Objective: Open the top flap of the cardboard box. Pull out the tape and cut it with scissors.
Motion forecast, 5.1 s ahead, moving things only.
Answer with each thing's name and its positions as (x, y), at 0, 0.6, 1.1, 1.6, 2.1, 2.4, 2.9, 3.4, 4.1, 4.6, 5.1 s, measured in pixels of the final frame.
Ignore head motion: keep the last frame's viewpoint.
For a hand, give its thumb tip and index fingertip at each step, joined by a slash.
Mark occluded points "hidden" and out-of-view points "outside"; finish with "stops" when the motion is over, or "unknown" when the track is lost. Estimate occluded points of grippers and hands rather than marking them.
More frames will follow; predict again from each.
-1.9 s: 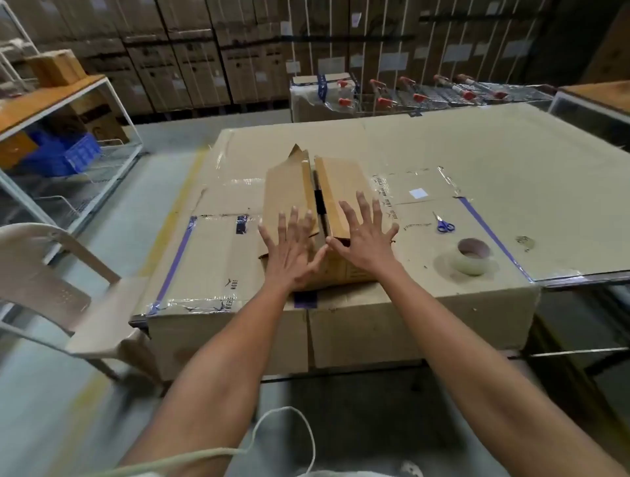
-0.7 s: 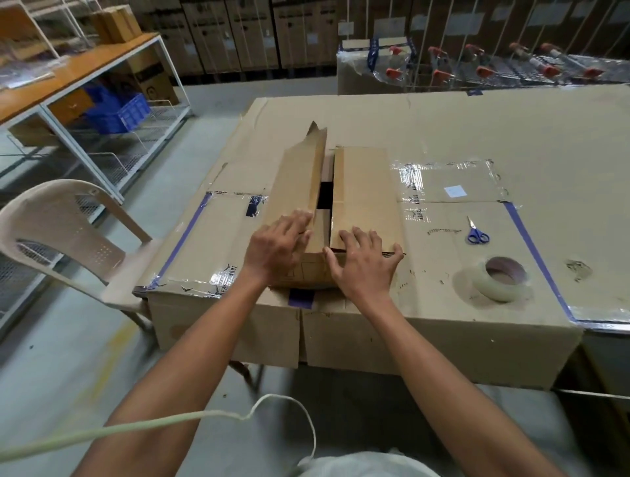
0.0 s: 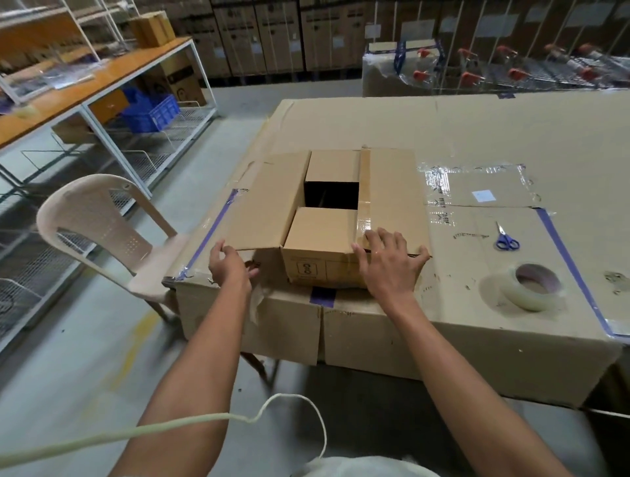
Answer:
small brown cardboard box: (340, 214) (349, 211) (364, 210) (363, 211) (364, 210) (367, 210) (362, 210) stops
roll of clear tape: (534, 286) (534, 286) (534, 286) (534, 286) (534, 286) (534, 286) (534, 286) (521, 273) stops
left hand: (226, 249)/(223, 242) (239, 246)/(236, 239) (238, 247)/(234, 240) (241, 247)/(238, 241) (276, 228)/(258, 209) (348, 218)/(341, 193) (484, 216)/(497, 195) (518, 260)/(501, 237) (519, 248)/(517, 249) (512, 254)/(509, 254) (529, 245)/(530, 246)
right hand: (360, 245)/(370, 237) (409, 219)/(394, 202) (524, 191)/(514, 179) (491, 248)/(490, 250) (485, 226)/(486, 222) (471, 227)/(468, 219) (502, 268)/(504, 249) (514, 283)/(521, 275) (517, 275)/(519, 266) (515, 279)/(517, 269) (519, 265)/(515, 272)

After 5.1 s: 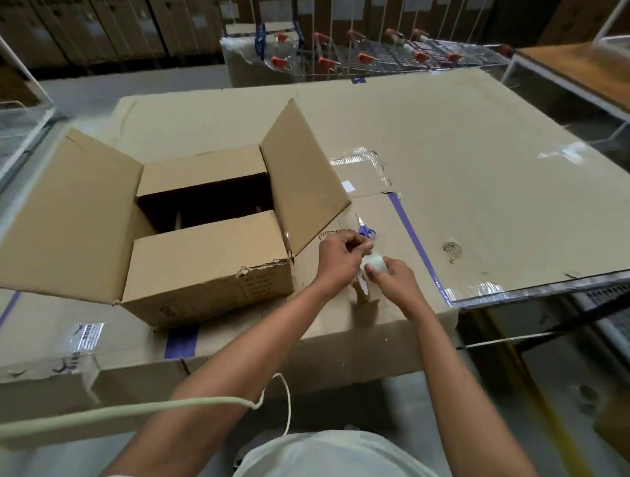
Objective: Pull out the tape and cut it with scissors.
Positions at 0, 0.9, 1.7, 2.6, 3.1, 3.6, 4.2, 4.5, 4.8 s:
roll of clear tape: (372, 270) (393, 284) (371, 296) (369, 291) stops
blue-handled scissors: (365, 230) (365, 230) (365, 230) (363, 227) (358, 234) (393, 201) (367, 277) (353, 288) (350, 291)
left hand: (368, 245)/(369, 247) (322, 275)/(319, 272) (301, 316)/(295, 311) (298, 329)/(293, 320) (291, 324)/(286, 318) (289, 325)/(284, 319) (284, 323)/(280, 318) (285, 330)/(282, 324) (283, 329)/(280, 324)
right hand: (366, 264)/(367, 269) (352, 294)/(368, 259) (363, 270)/(349, 272) (363, 237)/(369, 243) (363, 252)/(371, 243) (384, 203)/(385, 205) (380, 288)/(375, 260) (364, 300)/(355, 275) (357, 305)/(346, 279)

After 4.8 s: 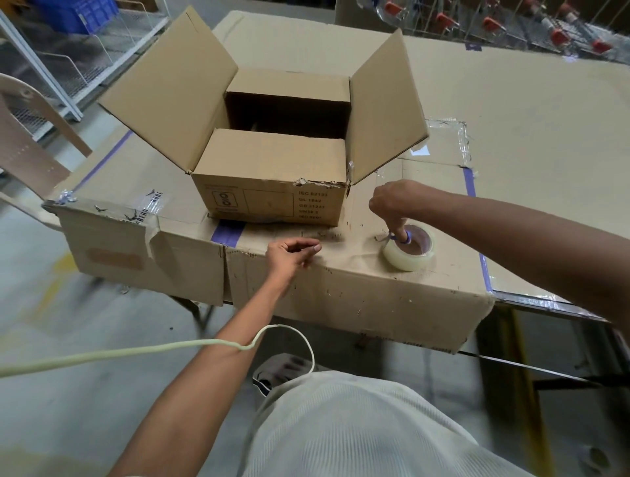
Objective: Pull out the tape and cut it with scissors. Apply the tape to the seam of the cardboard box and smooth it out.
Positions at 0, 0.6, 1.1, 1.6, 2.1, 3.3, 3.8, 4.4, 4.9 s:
blue-handled scissors: (394, 235) (393, 234) (399, 226) (397, 229) (395, 240) (395, 201) stops
strip of clear tape: hidden hidden hidden hidden (340, 242) (294, 234) (320, 227) (312, 181) (314, 184)
left hand: (318, 249)/(317, 244) (315, 252)/(314, 245) (314, 254)/(313, 247) (313, 251)/(313, 245) (319, 239)/(318, 235) (294, 226)/(290, 222) (325, 205)/(318, 200) (279, 177)/(274, 172) (284, 187)/(279, 160)
right hand: (396, 249)/(394, 222) (407, 236)/(394, 220) (405, 236)/(405, 210) (398, 239)/(410, 215) (399, 251)/(392, 227) (412, 190)/(410, 191) (312, 238)/(333, 196) (345, 184)/(343, 178) (350, 191)/(351, 190)

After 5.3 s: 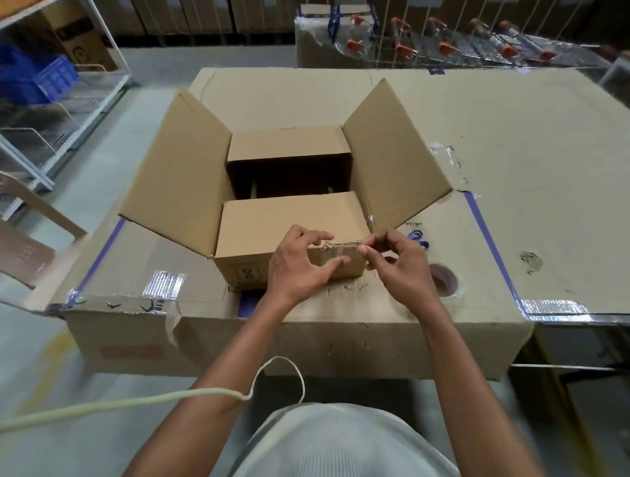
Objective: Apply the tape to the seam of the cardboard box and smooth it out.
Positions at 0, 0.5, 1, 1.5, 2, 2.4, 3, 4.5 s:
strip of clear tape: (341, 250) (348, 253) (357, 255) (341, 249) (344, 249) (341, 247) (341, 245) (349, 240)
left hand: (348, 258)/(332, 237) (349, 265)/(334, 213) (336, 270)/(333, 261) (313, 249)/(304, 236) (317, 253)/(302, 225) (311, 249)/(296, 225) (310, 250)/(296, 225) (341, 252)/(343, 238)
right hand: (359, 249)/(363, 248) (373, 253)/(377, 253) (393, 245)/(397, 245) (370, 248)/(372, 248) (373, 244)/(376, 242) (374, 244)/(376, 240) (373, 241)/(383, 238) (373, 247)/(365, 235)

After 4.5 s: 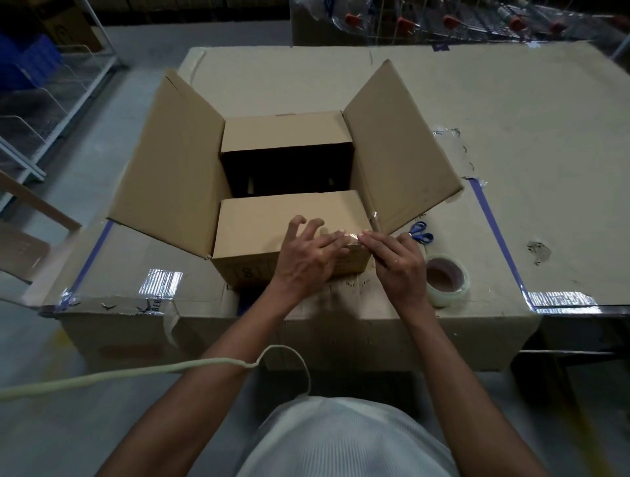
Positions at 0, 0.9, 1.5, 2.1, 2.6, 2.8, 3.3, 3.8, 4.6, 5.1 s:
small brown cardboard box: (287, 202) (287, 202) (287, 202) (287, 202) (287, 202) (287, 202) (284, 194) (276, 202) stops
strip of clear tape: (351, 240) (336, 243) (306, 243) stops
left hand: (342, 249)/(344, 234) (325, 247)/(327, 240) (301, 250)/(301, 240) (296, 247)/(298, 245) (297, 247)/(297, 244) (302, 248)/(298, 245) (280, 179)/(276, 183) (263, 229)/(256, 219) (303, 243)/(307, 230) (291, 246)/(303, 238)
right hand: (375, 243)/(367, 230) (351, 245)/(351, 238) (349, 244)/(349, 239) (328, 243)/(323, 242) (347, 249)/(349, 241) (358, 249)/(354, 240) (356, 248)/(354, 235) (359, 252)/(367, 248) (349, 248)/(345, 233) (360, 247)/(357, 235)

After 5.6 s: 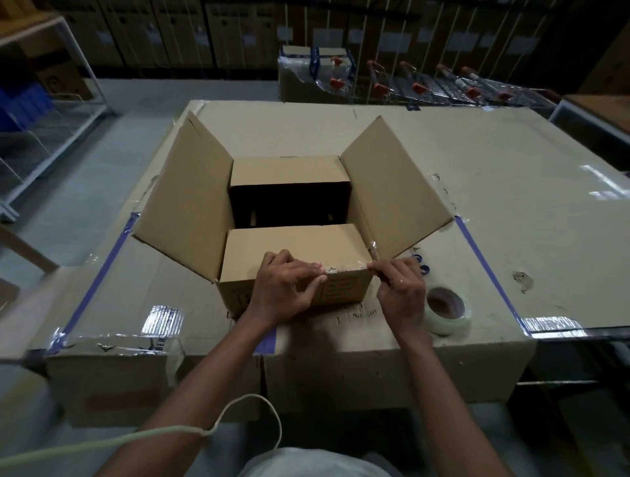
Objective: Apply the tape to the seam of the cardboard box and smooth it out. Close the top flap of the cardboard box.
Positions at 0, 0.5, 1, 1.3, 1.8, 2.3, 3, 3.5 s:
left hand: (320, 277)/(318, 265) (272, 217)/(265, 209) (226, 260)/(161, 245) (231, 258)/(225, 233) (270, 270)/(262, 251) (309, 280)/(295, 250) (303, 295)/(306, 259) (312, 297)/(308, 254)
right hand: (387, 276)/(377, 263) (373, 271)/(363, 260) (382, 252)/(408, 239) (387, 250)/(397, 236) (372, 264)/(364, 247) (360, 285)/(344, 251) (351, 289)/(339, 257) (337, 292)/(339, 259)

